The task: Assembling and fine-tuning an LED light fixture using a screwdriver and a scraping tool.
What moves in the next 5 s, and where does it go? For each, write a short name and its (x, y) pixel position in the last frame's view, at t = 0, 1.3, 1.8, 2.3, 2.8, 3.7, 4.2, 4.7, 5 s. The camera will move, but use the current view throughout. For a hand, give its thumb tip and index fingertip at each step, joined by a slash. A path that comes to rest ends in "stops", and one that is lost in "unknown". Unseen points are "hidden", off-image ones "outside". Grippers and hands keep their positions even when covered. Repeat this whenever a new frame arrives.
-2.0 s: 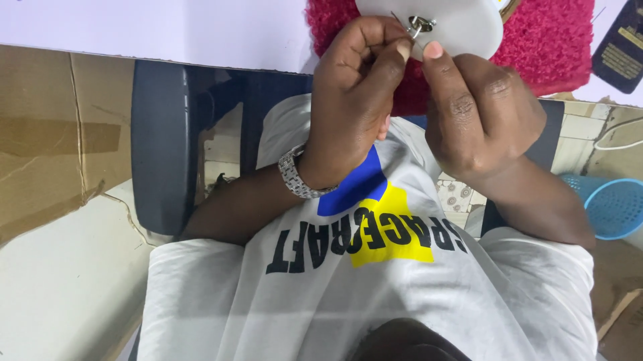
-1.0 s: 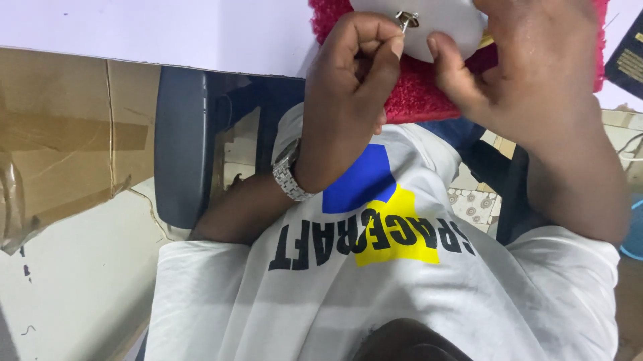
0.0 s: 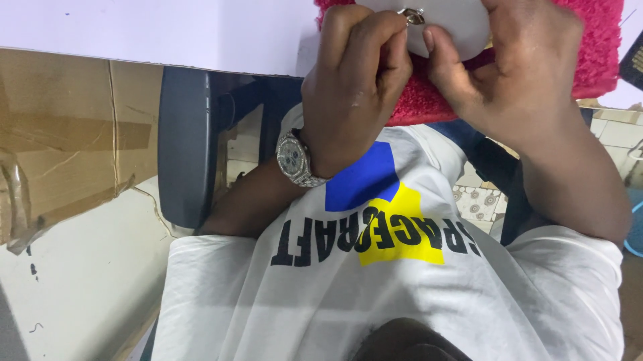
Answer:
white lamp disc with gold stem and wires: (422, 15) (436, 21) (439, 18) (440, 14) (440, 17) (447, 12) (446, 11) stops
flat metal scraping blade: hidden hidden hidden (458, 54) (461, 44) (430, 19) (425, 21) (436, 36) (435, 35)
left hand: (398, 35)/(398, 26) (399, 40)/(399, 32) (409, 38)/(407, 24) (402, 28)/(399, 22) (414, 40)/(412, 25) (408, 26)/(413, 29) (406, 24)/(408, 31) (406, 28)/(408, 33) (406, 30)/(405, 35)

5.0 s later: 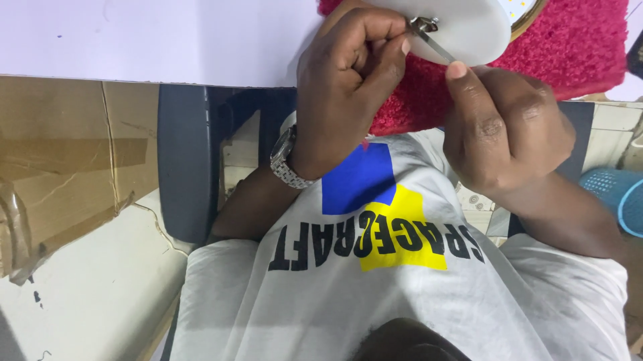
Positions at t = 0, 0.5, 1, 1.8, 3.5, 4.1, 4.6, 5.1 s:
white lamp disc with gold stem and wires: (439, 20) (441, 21) (440, 20) (436, 18) (424, 28) (429, 30) hidden hidden
flat metal scraping blade: (433, 43) (425, 38) (422, 33) (418, 32) hidden (468, 65) hidden hidden
left hand: (403, 39)/(403, 44) (403, 34)/(401, 45) (403, 33)/(401, 42) (398, 31)/(398, 41) (395, 45)/(394, 49) (399, 41)/(395, 47) (385, 41)/(359, 65) unknown
right hand: (484, 77)/(460, 63) (466, 72)/(452, 67) (449, 64)/(446, 67) (438, 58)/(439, 73) unknown

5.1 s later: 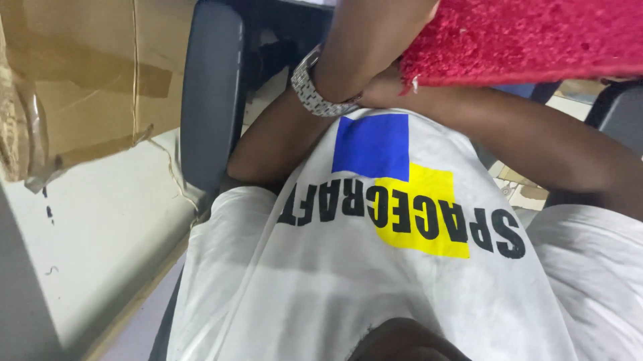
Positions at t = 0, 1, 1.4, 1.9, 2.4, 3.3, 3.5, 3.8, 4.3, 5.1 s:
flat metal scraping blade: hidden (551, 44) (520, 87) (544, 79) outside outside outside outside outside outside
right hand: (310, 95)/(312, 95) (530, 68)/(546, 48) (527, 103)/(553, 86) (597, 71)/(610, 82) (546, 28)/(545, 17) (523, 27)/(537, 10) (515, 21)/(530, 7) (510, 11)/(528, 10) (507, 19)/(526, 6) outside

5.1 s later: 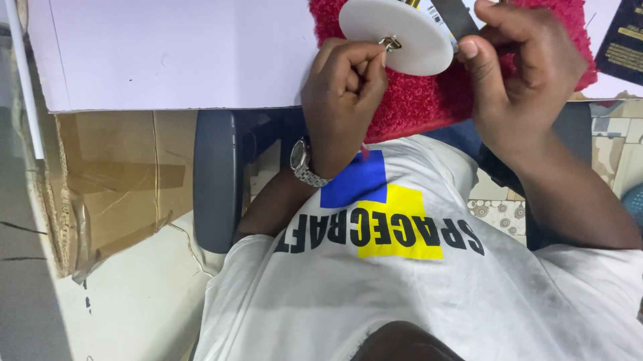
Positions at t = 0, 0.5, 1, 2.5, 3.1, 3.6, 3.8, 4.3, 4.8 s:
white lamp disc with gold stem and wires: (396, 36) (392, 35) (392, 34) (393, 37) (378, 21) (383, 35) stops
flat metal scraping blade: (454, 17) (446, 27) (383, 49) (438, 53) (423, 46) (398, 54) (391, 60) (386, 62) (383, 63)
left hand: (379, 59)/(378, 50) (378, 57)/(375, 48) (375, 56)/(375, 62) (376, 56)/(386, 62) (361, 37)/(364, 37) (375, 58)/(374, 55) (377, 61)/(376, 58) (376, 64)/(374, 65) (377, 64)/(374, 65)
right hand: (470, 38)/(486, 12) (462, 59)/(481, 37) (405, 78)/(411, 72) (432, 88)/(456, 59) (422, 78)/(445, 47) (416, 69)/(418, 59) (414, 72)/(409, 64) (415, 80)/(406, 72) (424, 73)/(404, 76)

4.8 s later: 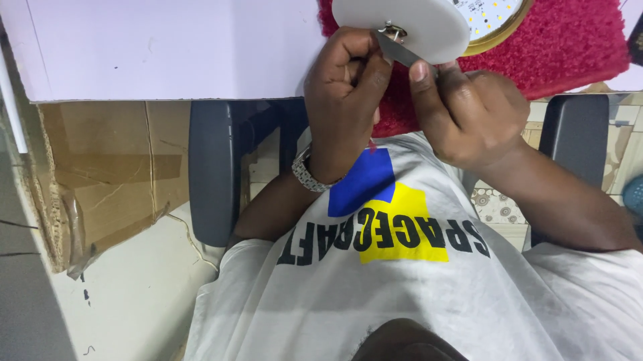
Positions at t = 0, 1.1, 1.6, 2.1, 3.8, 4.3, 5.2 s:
white lamp disc with gold stem and wires: (401, 25) (404, 33) (446, 46) (463, 32) (474, 53) (478, 52) (472, 52)
left hand: (391, 52)/(388, 54) (361, 59)/(347, 23) (406, 55)/(388, 22) (459, 59)/(451, 5) (463, 77)/(489, 16) (467, 73)/(485, 13) (457, 75)/(480, 15)

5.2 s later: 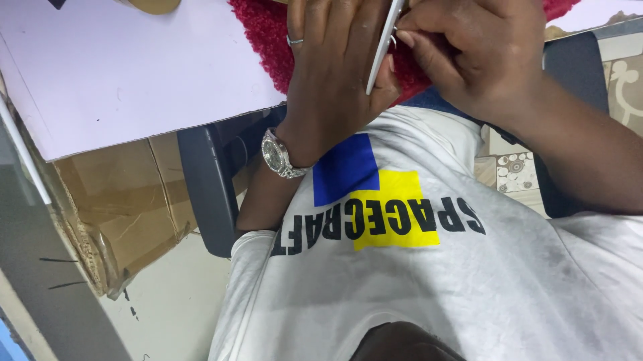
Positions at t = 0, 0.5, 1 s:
right hand: (406, 29)/(407, 26) (420, 31)/(425, 28) (406, 30)/(411, 33)

